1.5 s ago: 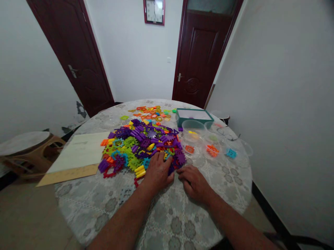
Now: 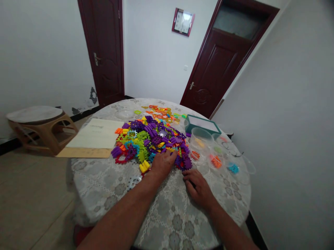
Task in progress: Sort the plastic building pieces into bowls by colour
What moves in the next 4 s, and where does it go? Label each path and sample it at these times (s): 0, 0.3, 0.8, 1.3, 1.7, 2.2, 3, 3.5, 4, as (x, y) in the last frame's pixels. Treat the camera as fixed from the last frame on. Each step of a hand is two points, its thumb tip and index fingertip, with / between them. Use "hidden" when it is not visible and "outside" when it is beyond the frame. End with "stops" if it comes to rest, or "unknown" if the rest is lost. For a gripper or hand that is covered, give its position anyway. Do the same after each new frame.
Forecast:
lime green gear piece: hidden hidden hidden (176, 158) (176, 158) (176, 158) (186, 153) (219, 142) (228, 141)
purple tube block: hidden hidden (158, 141) (161, 143) (163, 144) (168, 147) (176, 146) (177, 148) (183, 152)
dark purple toothed ring: hidden hidden hidden (166, 159) (165, 161) (170, 166) (178, 161) (179, 165) (184, 169)
left hand: (171, 158)/(175, 154) (172, 156)/(177, 149) (166, 140)/(164, 137) (169, 142)/(168, 144) (171, 144)/(170, 144) (179, 150)/(174, 145) (187, 148)/(180, 143) (188, 152)/(181, 148) (194, 155)/(186, 153)
right hand: (188, 181)/(184, 180) (188, 182)/(184, 181) (187, 181)/(183, 180) (187, 181)/(183, 180) (187, 180)/(184, 180) (187, 167)/(184, 165) (192, 155)/(191, 153) (226, 143)/(224, 143) (234, 142)/(232, 142)

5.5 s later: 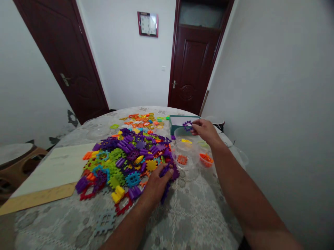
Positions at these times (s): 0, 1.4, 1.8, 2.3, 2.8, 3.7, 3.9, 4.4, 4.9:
small purple square piece: (166, 172) (186, 119) hidden hidden hidden hidden hidden hidden hidden
purple tube block: (164, 171) (163, 168) (168, 168) (179, 157) (177, 125) hidden hidden hidden hidden
dark purple gear: hidden (157, 184) (158, 187) (154, 183) (149, 182) (152, 178) (157, 172) (178, 127) (173, 127)
dark purple toothed ring: (165, 193) (158, 193) (159, 195) (157, 191) (155, 186) (147, 179) (149, 180) (161, 177) (155, 170)
left hand: (173, 169)/(173, 168) (165, 169)/(168, 165) (171, 168)/(173, 171) (161, 161)/(167, 168) (149, 159)/(161, 164) (143, 158)/(156, 159) (148, 158)/(159, 161) (161, 168)/(164, 164) unknown
right hand: (193, 127)/(191, 125) (191, 123)/(190, 118) (173, 162)/(169, 161) (181, 156)/(176, 153) (174, 148)/(170, 145) (161, 184)/(156, 179) (169, 171)/(166, 172) (182, 129)/(183, 131) (163, 169)/(164, 171)

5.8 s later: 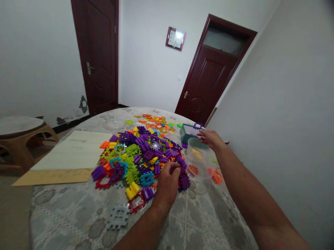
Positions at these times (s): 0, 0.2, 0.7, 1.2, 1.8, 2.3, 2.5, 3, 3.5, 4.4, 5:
red toothed frame piece: (137, 202) (137, 202) (137, 202) (137, 202) (137, 202) (137, 202) (140, 200) (149, 195) (156, 190) (153, 195) (151, 175)
yellow tube block: (133, 190) (133, 190) (133, 190) (133, 190) (151, 193) (158, 200) (159, 202) hidden hidden hidden hidden
left hand: (178, 169)/(180, 168) (180, 172)/(183, 171) (185, 187)/(186, 179) (142, 214)/(127, 192) (153, 211)/(151, 185) (160, 212)/(164, 182) (164, 208)/(166, 182) (165, 200)/(169, 186) (165, 193)/(166, 185) (162, 198)/(164, 193) (164, 174)/(163, 173)
right hand: (196, 132)/(197, 134) (198, 139)/(197, 140) (187, 189)/(182, 187) (188, 188)/(182, 186) (184, 189)/(177, 189) (174, 199)/(169, 198) (173, 199)/(167, 198) (173, 198)/(167, 195) (197, 176)/(194, 168) (195, 176)/(190, 171) (191, 188)/(184, 183)

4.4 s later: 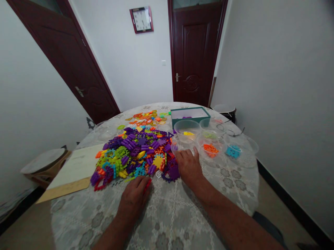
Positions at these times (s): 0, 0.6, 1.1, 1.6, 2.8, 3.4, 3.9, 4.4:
grey square grid piece: hidden hidden (141, 173) (145, 163) hidden hidden hidden hidden
blue square grid piece: hidden hidden hidden hidden (152, 159) (165, 150) (240, 138) (225, 153)
red toothed frame piece: (148, 184) (141, 168) (138, 155) (137, 157) (144, 158) (145, 157) (149, 158) (156, 164)
yellow tube block: hidden hidden hidden (137, 168) (139, 170) (143, 167) (146, 168) (149, 173)
left hand: (149, 186)/(151, 181) (144, 166)/(145, 165) (138, 152)/(140, 151) (137, 154)/(140, 153) (139, 156)/(145, 155) (147, 155)/(147, 153) (150, 157)/(150, 155) (151, 155)/(157, 159)
right hand: (179, 158)/(175, 155) (166, 172)/(159, 169) (158, 181)/(151, 171) (165, 164)/(158, 161) (155, 161)/(153, 158) (170, 148)/(168, 146) (244, 140)/(243, 135) (192, 153)/(188, 147)

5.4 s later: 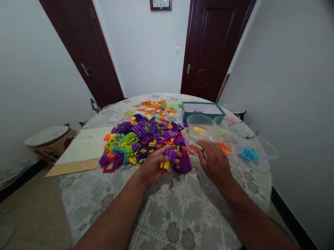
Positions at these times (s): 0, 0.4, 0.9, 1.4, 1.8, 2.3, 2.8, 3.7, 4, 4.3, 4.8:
red toothed frame piece: (189, 153) (198, 153) stops
purple tube block: (170, 156) (177, 163) (196, 160) (198, 109) (193, 110) (193, 110) (193, 110) hidden hidden hidden hidden
yellow tube block: (165, 165) (168, 171) (167, 165) (171, 159) (174, 162) (210, 129) (198, 125) stops
left hand: (171, 159)/(176, 148) (177, 169)/(182, 150) (173, 166)/(180, 149) (172, 164)/(176, 145) (177, 162)/(180, 150) (158, 143)/(160, 144) (182, 170)/(180, 147) (183, 164)/(183, 155) (176, 166)/(180, 155) (177, 165)/(179, 155) (178, 162)/(178, 154)
right hand: (199, 151)/(194, 143) (178, 170)/(176, 160) (198, 159)/(191, 155) (205, 120)/(202, 115) (176, 166)/(170, 165) (209, 132)/(209, 131) (212, 134)/(207, 131) (206, 137)/(200, 134) (206, 137)/(200, 134) (207, 137)/(200, 134) (204, 140)/(197, 137)

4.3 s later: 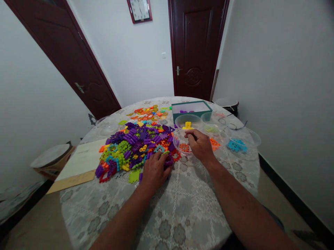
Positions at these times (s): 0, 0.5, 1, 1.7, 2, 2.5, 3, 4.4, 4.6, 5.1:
lime green square frame piece: hidden hidden hidden (163, 145) (168, 142) (195, 128) (216, 117) (202, 133) (202, 133) hidden
bunch of yellow, orange and purple gears: hidden (164, 160) (143, 159) (154, 168) (153, 164) (152, 165) (154, 165) (155, 171) (155, 169) (153, 168)
small purple toothed piece: hidden hidden hidden hidden hidden hidden hidden (162, 155) (162, 152) (176, 145)
left hand: (168, 166)/(169, 156) (167, 163)/(167, 155) (144, 153)/(146, 148) (152, 157)/(158, 155) (152, 154)/(156, 154) (153, 155)/(156, 154) (153, 154)/(157, 154) (157, 156)/(161, 154) (156, 154)/(158, 153) (155, 153)/(157, 154)
right hand: (189, 135)/(184, 133) (187, 139)/(181, 137) (169, 153)/(163, 149) (168, 150)/(167, 142) (175, 143)/(173, 137) unknown

